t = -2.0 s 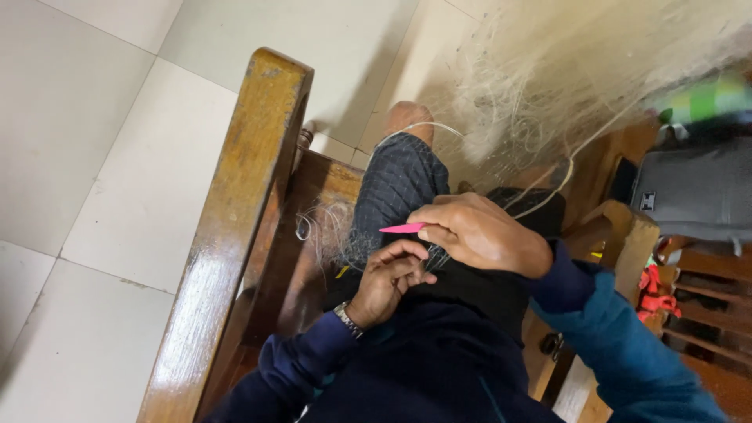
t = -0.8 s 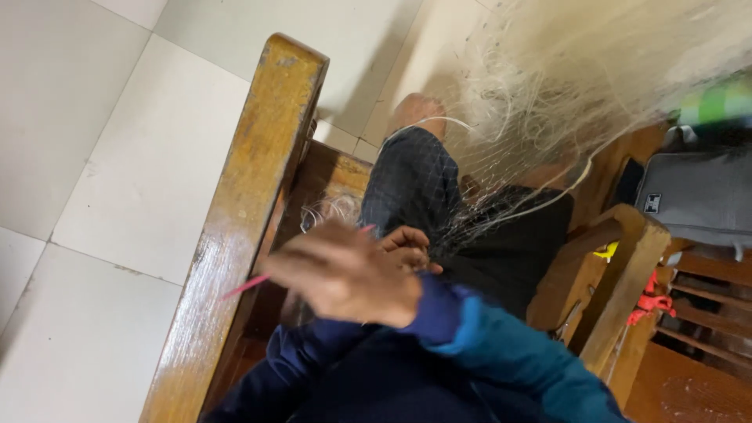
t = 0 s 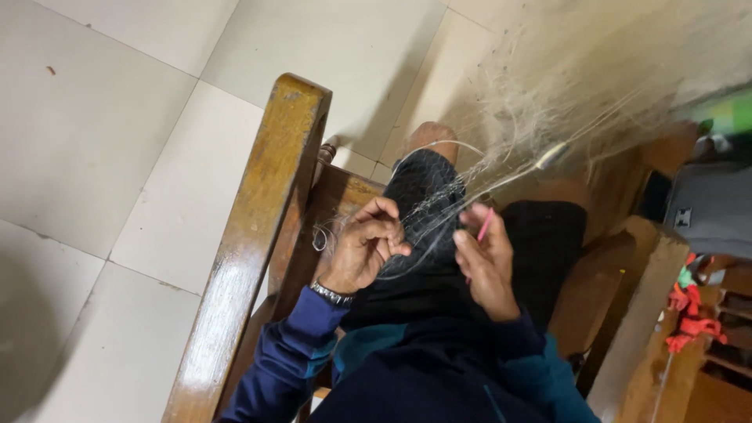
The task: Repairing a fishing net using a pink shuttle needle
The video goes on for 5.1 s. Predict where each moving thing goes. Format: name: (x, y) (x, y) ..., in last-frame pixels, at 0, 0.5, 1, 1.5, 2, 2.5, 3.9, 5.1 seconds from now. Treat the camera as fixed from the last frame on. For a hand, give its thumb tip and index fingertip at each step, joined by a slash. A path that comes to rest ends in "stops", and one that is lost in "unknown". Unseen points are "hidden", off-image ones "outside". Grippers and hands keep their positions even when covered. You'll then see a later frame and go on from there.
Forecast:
pink shuttle needle: (483, 231) (524, 283) (536, 298) (546, 292) (548, 282) (556, 304) (560, 287) (581, 298)
translucent nylon fishing net: (558, 100) (590, 118) (621, 126) (642, 116) (629, 98) (619, 116) (590, 101) (582, 104)
left hand: (394, 229)/(398, 214) (464, 242)/(474, 237) (476, 251)/(485, 253) (495, 312)/(512, 301) (505, 225)/(507, 231) (584, 204)/(571, 225) (423, 143)/(424, 123) (403, 185)/(394, 191)
right hand: (459, 238)/(464, 218) (492, 277)/(480, 279) (510, 293)/(496, 301) (518, 289)/(504, 295) (524, 272)/(506, 276) (529, 290)/(512, 291) (533, 279)/(524, 280) (553, 287)/(542, 286)

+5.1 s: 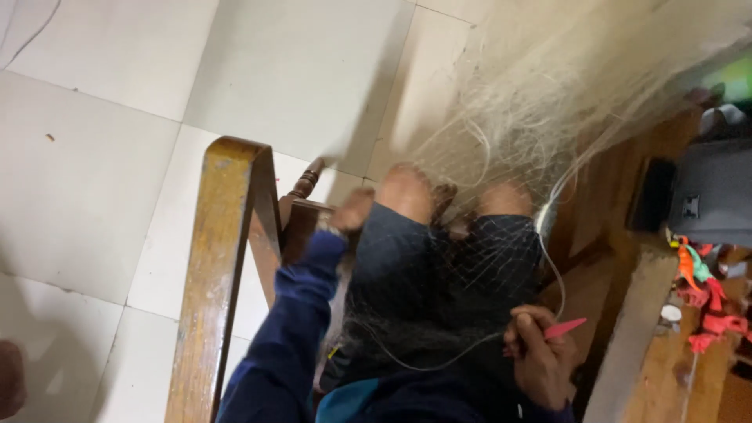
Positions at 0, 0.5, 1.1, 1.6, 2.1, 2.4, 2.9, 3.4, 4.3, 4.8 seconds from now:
pink shuttle needle: (555, 330) (540, 331) (528, 306) (226, 277) (444, 104) (431, 121) (387, 148) (309, 149) (273, 160) (247, 187)
translucent nylon fishing net: (541, 112) (535, 107) (499, 96) (495, 108) (484, 92) (492, 110) (469, 126) (414, 128) (390, 139) (434, 121)
left hand: (376, 212)/(370, 218) (366, 261)/(374, 256) (396, 282)/(396, 258) (432, 330)/(437, 309) (423, 330)/(427, 300) (420, 315)/(422, 298) (406, 324)/(418, 304) (394, 330)/(406, 304) (364, 299)/(371, 291) (388, 283)/(380, 257)
right hand: (524, 320)/(513, 319) (510, 315)/(501, 316) (503, 300)/(503, 286) (248, 273)/(229, 271) (434, 116)/(428, 124) (422, 129)/(413, 133) (379, 159)/(371, 158) (297, 162)/(299, 165) (263, 173)/(263, 174) (238, 200)/(238, 197)

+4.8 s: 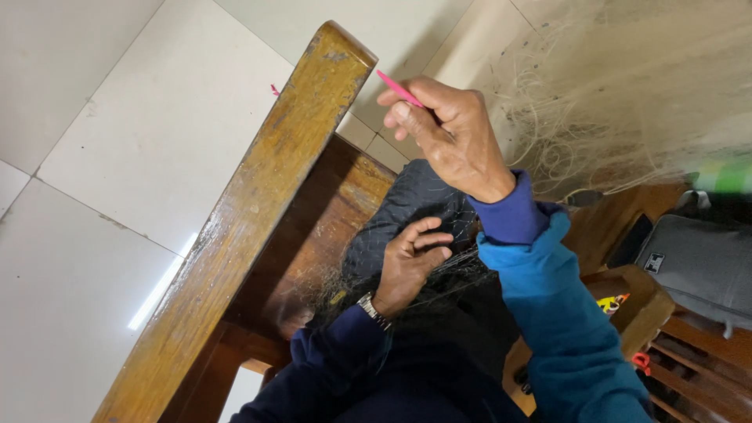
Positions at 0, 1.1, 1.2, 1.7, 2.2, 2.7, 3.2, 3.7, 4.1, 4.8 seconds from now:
pink shuttle needle: (407, 95) (397, 130) (348, 176) (280, 250) (279, 252) (288, 275) (472, 241) (477, 255) (466, 246) (455, 241)
translucent nylon fishing net: (582, 106) (580, 113) (586, 118) (576, 125) (577, 124) (577, 119) (581, 112) (584, 122) stops
left hand: (449, 250)/(441, 221) (424, 247)/(424, 243) (423, 249)/(424, 243) (420, 257)/(425, 244) (422, 254)/(423, 240) (429, 247)/(426, 233) (435, 249)/(434, 234) (453, 238)/(456, 237) (444, 232)/(448, 231) (439, 227)/(443, 229)
right hand: (395, 107)/(380, 102) (375, 144)/(363, 130) (342, 169)/(324, 159) (298, 230)/(276, 226) (299, 232)/(276, 230) (318, 253)/(293, 252) (466, 239)/(468, 226) (464, 252)/(469, 249) (450, 249)/(462, 236) (451, 240)/(455, 241)

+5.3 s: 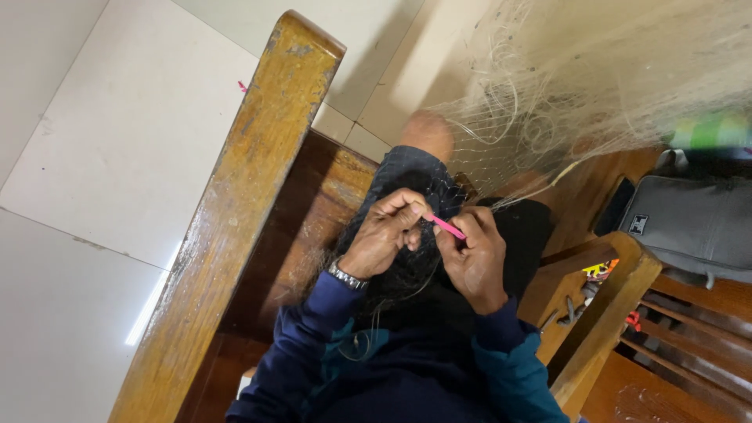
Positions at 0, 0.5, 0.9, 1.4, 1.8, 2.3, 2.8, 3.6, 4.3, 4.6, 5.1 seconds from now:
pink shuttle needle: (450, 229) (449, 229) (449, 234) (309, 195) (262, 242) (274, 247) (511, 163) (560, 204) (477, 167) (457, 177) (431, 180)
translucent nylon fishing net: (564, 94) (564, 97) (573, 91) (574, 90) (562, 95) (554, 93) (550, 87) stops
left hand: (421, 203)/(426, 209) (424, 201)/(426, 208) (422, 209)/(426, 216) (424, 245)/(421, 241) (405, 259)/(408, 241) (419, 240)/(424, 236) (423, 240)/(427, 241) (415, 238)/(420, 236) (405, 235)/(408, 230) (402, 238)/(392, 210) (405, 242)/(402, 219)
right hand: (442, 226)/(451, 231) (441, 227)/(450, 234) (444, 233)/(448, 236) (333, 213)/(309, 195) (274, 236)/(247, 228) (284, 236)/(254, 225) (489, 182)/(482, 172) (557, 199)/(558, 198) (478, 164)/(481, 157) (456, 172)/(462, 167) (427, 175)/(432, 164)

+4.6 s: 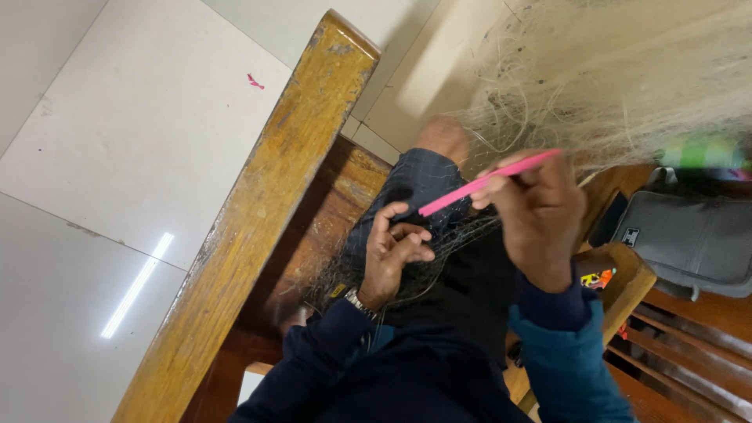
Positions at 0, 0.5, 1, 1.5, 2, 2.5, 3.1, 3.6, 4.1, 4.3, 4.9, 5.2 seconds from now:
pink shuttle needle: (490, 180) (463, 182) (459, 181) (460, 175) (456, 145) (437, 142) (443, 163) (449, 222) (412, 341) outside (512, 263) (541, 284)
translucent nylon fishing net: (570, 94) (573, 98) (577, 94) (576, 93) (572, 93) (569, 90) (563, 90) (566, 96) (576, 102) (583, 100) (581, 110) (595, 139)
left hand: (419, 237)/(409, 209) (421, 242)/(418, 219) (453, 223)/(446, 214) (442, 225)/(443, 219) (444, 231)/(446, 225) (439, 230)/(441, 226) (436, 228)/(439, 224) (430, 223)/(432, 222) (434, 229)/(436, 231) (435, 239)/(432, 248) (453, 282)/(458, 286) (455, 321)/(470, 308)
right hand: (490, 175)/(496, 171) (460, 177)/(465, 166) (452, 179)/(437, 177) (455, 181)/(433, 188) (445, 179)/(438, 181) (430, 190)/(430, 188) (444, 202)/(436, 199) (448, 243)/(433, 238) (386, 408)/(376, 400) (397, 421)/outside (511, 263)/(511, 253) (537, 274)/(538, 271)

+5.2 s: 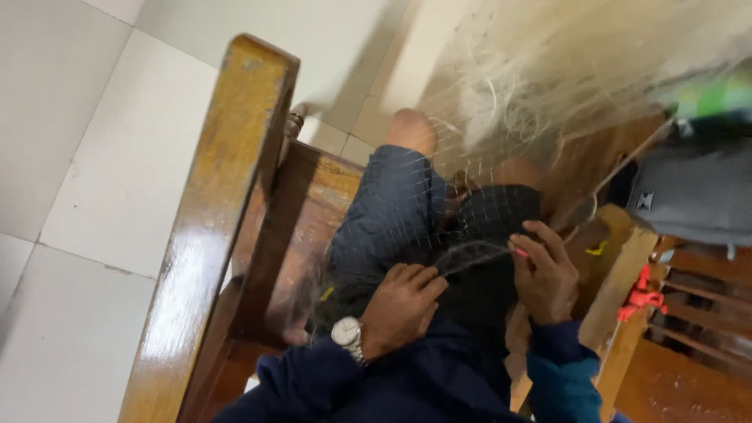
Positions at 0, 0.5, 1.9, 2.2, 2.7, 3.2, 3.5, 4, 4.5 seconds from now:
pink shuttle needle: (521, 253) (554, 291) (543, 282) (537, 275) (529, 266) (532, 256) (538, 241) (443, 235) (455, 215)
translucent nylon fishing net: (541, 94) (553, 115) (571, 111) (564, 107) (559, 107) (531, 106) (520, 96) (519, 97) (527, 98)
left hand: (434, 303)/(445, 286) (430, 278)/(439, 258) (434, 231)/(437, 234) (406, 225)/(412, 227) (384, 230)/(393, 234) (402, 258)/(392, 260) (407, 263)/(390, 266) stops
right hand: (515, 243)/(515, 240) (537, 276)/(544, 273) (539, 275)/(535, 272) (530, 268)/(529, 266) (522, 259)/(523, 249) (509, 249)/(511, 240) (507, 234)/(507, 223) (418, 253)/(415, 258) (432, 232)/(430, 239)

